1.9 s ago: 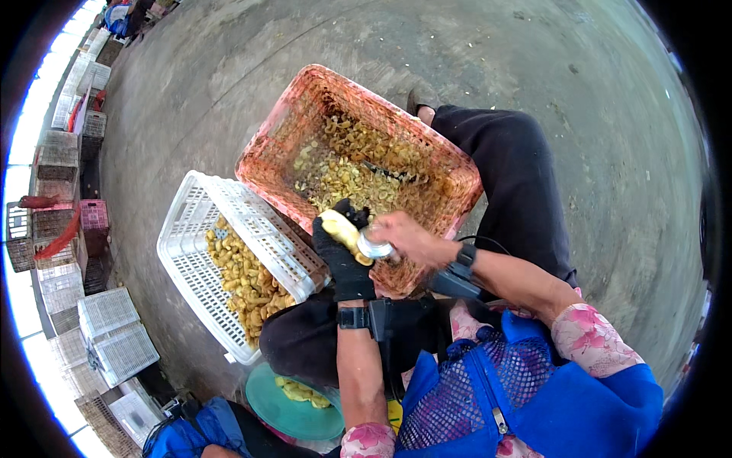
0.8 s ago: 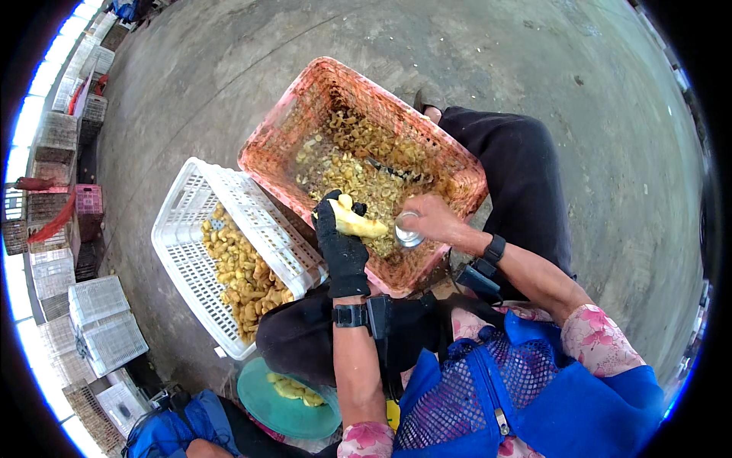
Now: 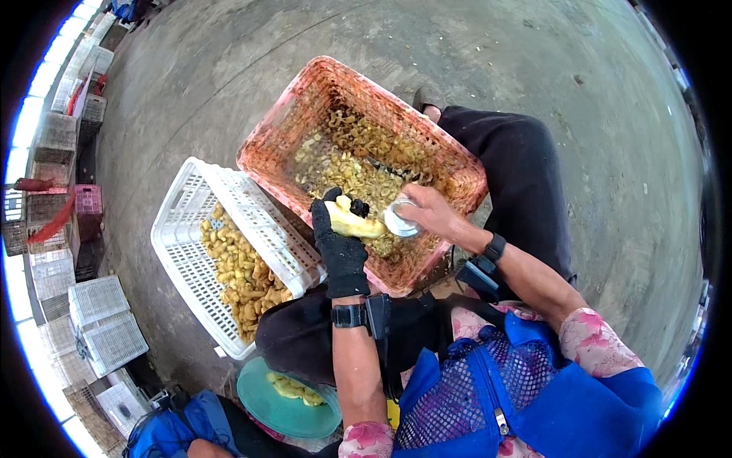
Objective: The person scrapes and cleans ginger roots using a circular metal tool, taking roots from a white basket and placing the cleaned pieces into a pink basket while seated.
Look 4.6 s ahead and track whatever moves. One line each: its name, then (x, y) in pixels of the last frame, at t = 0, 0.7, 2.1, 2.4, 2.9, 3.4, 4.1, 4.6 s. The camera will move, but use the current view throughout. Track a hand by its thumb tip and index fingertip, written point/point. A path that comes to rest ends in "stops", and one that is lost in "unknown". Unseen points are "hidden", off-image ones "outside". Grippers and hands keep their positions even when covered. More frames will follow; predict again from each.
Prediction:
circular metal scraper: (403, 219) (391, 223) (375, 218) (369, 217) (406, 216) (413, 220) (376, 216) (386, 203)
left hand: (320, 204)/(338, 188) (346, 201)/(355, 191) (331, 200)/(351, 183) (327, 202)/(345, 186) (331, 202)/(341, 184) (315, 201)/(337, 180) (351, 201)/(364, 184) (359, 200)/(362, 186)
right hand: (399, 208)/(406, 207) (387, 215)/(396, 210) (375, 210)/(385, 208) (367, 208)/(379, 207) (407, 204)/(411, 202) (404, 206)/(413, 204) (375, 207)/(378, 198) (380, 195)/(388, 194)

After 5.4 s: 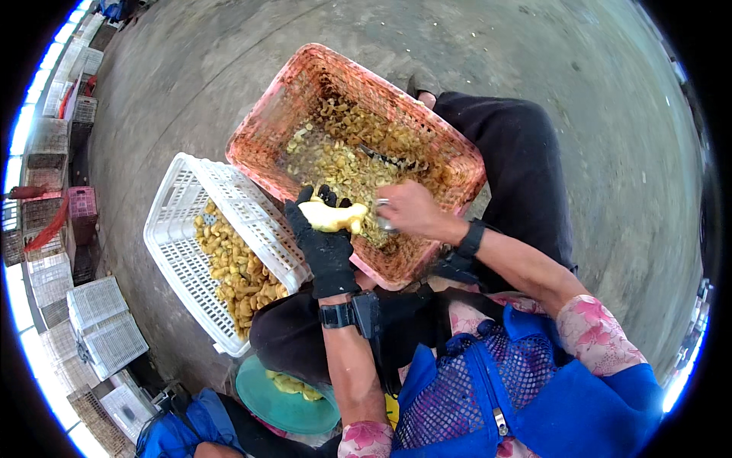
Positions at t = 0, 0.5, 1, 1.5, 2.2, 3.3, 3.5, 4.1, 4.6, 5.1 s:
pale yellow ginger root: (332, 216) (332, 220) (337, 221) (320, 226) (325, 225) (333, 217) (332, 219) (362, 214) (346, 211) (342, 214)
circular metal scraper: (384, 215) (365, 222) (389, 206) (399, 238) (397, 197) (359, 222) (377, 206) (368, 179) (369, 211) (372, 216)
left hand: (305, 200)/(317, 186) (331, 202)/(328, 191) (313, 199)/(329, 188) (336, 201)/(330, 207) (342, 198)/(331, 205) (312, 199)/(322, 192) (298, 204)/(319, 194) (349, 196)/(354, 195) (333, 194)/(342, 195) (320, 197)/(337, 197)
right hand: (380, 205)/(387, 202) (367, 209)/(374, 204) (385, 195)/(383, 199) (390, 225)/(397, 228) (395, 185)/(402, 181) (361, 215)/(371, 210) (376, 199)/(385, 201) (378, 166)/(369, 173) (370, 197)/(375, 195) (373, 210)/(381, 203)

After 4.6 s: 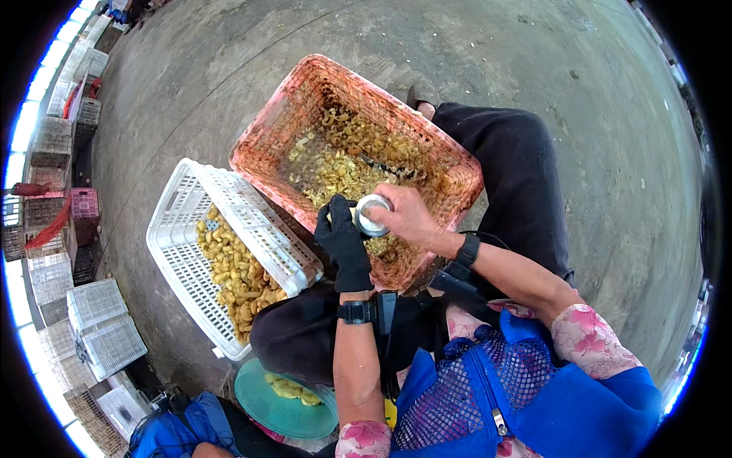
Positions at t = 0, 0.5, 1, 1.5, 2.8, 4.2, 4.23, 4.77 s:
pale yellow ginger root: (351, 215) (348, 218) (346, 221) (347, 224) (353, 228) (368, 232) (368, 232) (344, 234)
circular metal scraper: (374, 215) (376, 221) (385, 217) (389, 221) (388, 224) (386, 230) (385, 230) (380, 217)
left hand: (340, 198)/(348, 200) (327, 201)/(342, 202) (327, 208)/(332, 204) (330, 205)/(336, 205) (342, 205)/(348, 205) (361, 206)/(357, 212) (362, 206)/(357, 212) (334, 208)/(342, 208)
right hand: (375, 202)/(380, 200) (378, 215)/(386, 209) (381, 210)/(389, 208) (386, 214)/(391, 208) (387, 216)/(391, 211) (384, 221)/(385, 212) (384, 220)/(386, 212) (378, 208)/(385, 207)

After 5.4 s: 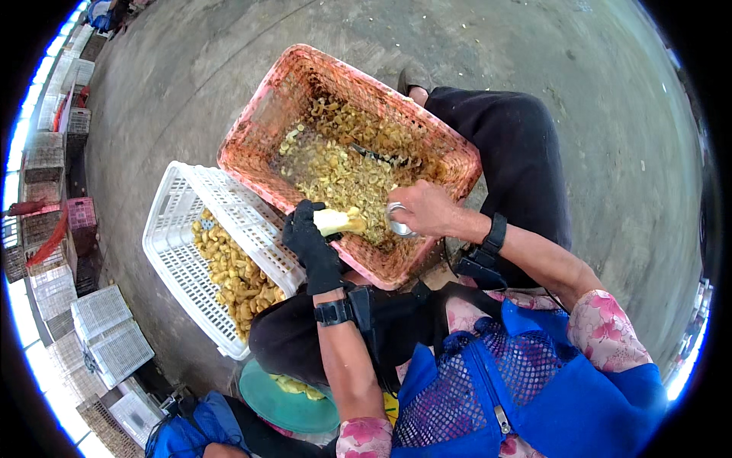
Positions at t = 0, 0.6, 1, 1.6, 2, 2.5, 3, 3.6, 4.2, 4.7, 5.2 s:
pale yellow ginger root: (335, 221) (341, 215) (328, 215) (322, 215) (335, 208) (372, 207) (368, 210) (378, 206) (363, 209) stops
circular metal scraper: (399, 219) (362, 218) (381, 210) (374, 211) (358, 203) (385, 171) (380, 173) (394, 158) (377, 177) (373, 169) (370, 182)
left hand: (310, 201)/(321, 203) (330, 195)/(334, 196) (314, 204)/(322, 201) (312, 211)/(316, 205) (343, 210)/(324, 190) (358, 193)/(375, 188) (355, 199)/(375, 191) (368, 197)/(381, 195) (350, 201)/(376, 199) (360, 200)/(377, 192) (359, 203)/(380, 201)
right hand: (401, 212)/(407, 206) (361, 211)/(371, 204) (381, 201)/(388, 196) (372, 203)/(381, 196) (360, 199)/(360, 187) (389, 156)/(393, 158) (383, 164)/(391, 157) (396, 156)/(401, 149) (381, 167)/(383, 162) (374, 161)/(380, 154) (375, 172)/(377, 164)

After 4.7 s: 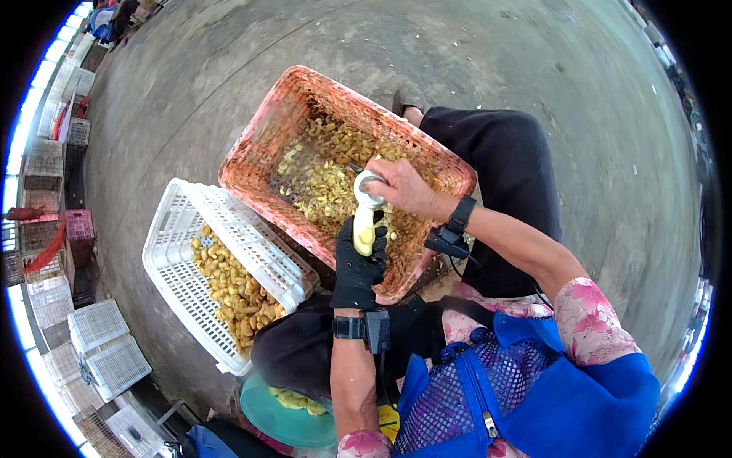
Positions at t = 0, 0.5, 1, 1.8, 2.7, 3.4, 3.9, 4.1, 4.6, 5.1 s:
circular metal scraper: (371, 188) (368, 200) (374, 179) (374, 191) (377, 194) (384, 190) (380, 182) (388, 163) (407, 152) (396, 164)
left hand: (358, 218)/(375, 210) (358, 221)/(378, 218) (356, 222)/(372, 223) (364, 217)/(384, 208) (388, 231)/(386, 216) (365, 210)/(387, 206) (374, 216)/(392, 215) (371, 223)/(387, 218) (375, 220)/(393, 212) (368, 224)/(381, 206)
right hand: (371, 180)/(378, 174) (373, 191)/(375, 182) (379, 166)/(387, 163) (376, 181)/(379, 172) (379, 186)/(384, 180) (387, 183)/(386, 170) (381, 172)/(384, 166) (387, 149)/(388, 151) (406, 142)/(408, 135) (398, 157)/(402, 152)

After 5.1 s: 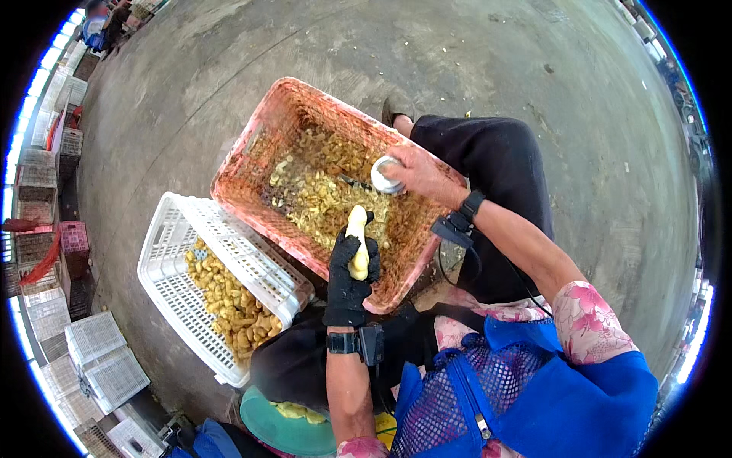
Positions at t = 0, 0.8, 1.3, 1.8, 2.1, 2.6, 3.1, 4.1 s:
pale yellow ginger root: (357, 242) (374, 228) (369, 239) (365, 239) (356, 229) (358, 233) (357, 235) (359, 240)
circular metal scraper: (388, 174) (375, 188) (373, 220) (373, 207) (377, 193) (374, 195) (369, 207) (374, 226)
left hand: (361, 235)/(374, 216) (392, 242)/(378, 219) (395, 241)/(385, 230) (381, 240)/(368, 232) (380, 234)/(373, 227) (378, 235)/(371, 228) (379, 236)/(375, 230) (386, 240)/(377, 232)
right hand: (390, 166)/(393, 161) (379, 179)/(384, 179) (376, 200)/(381, 196) (370, 198)/(375, 196) (378, 182)/(381, 183) (375, 182)/(378, 179) (373, 196)/(378, 191) (373, 216)/(379, 216)

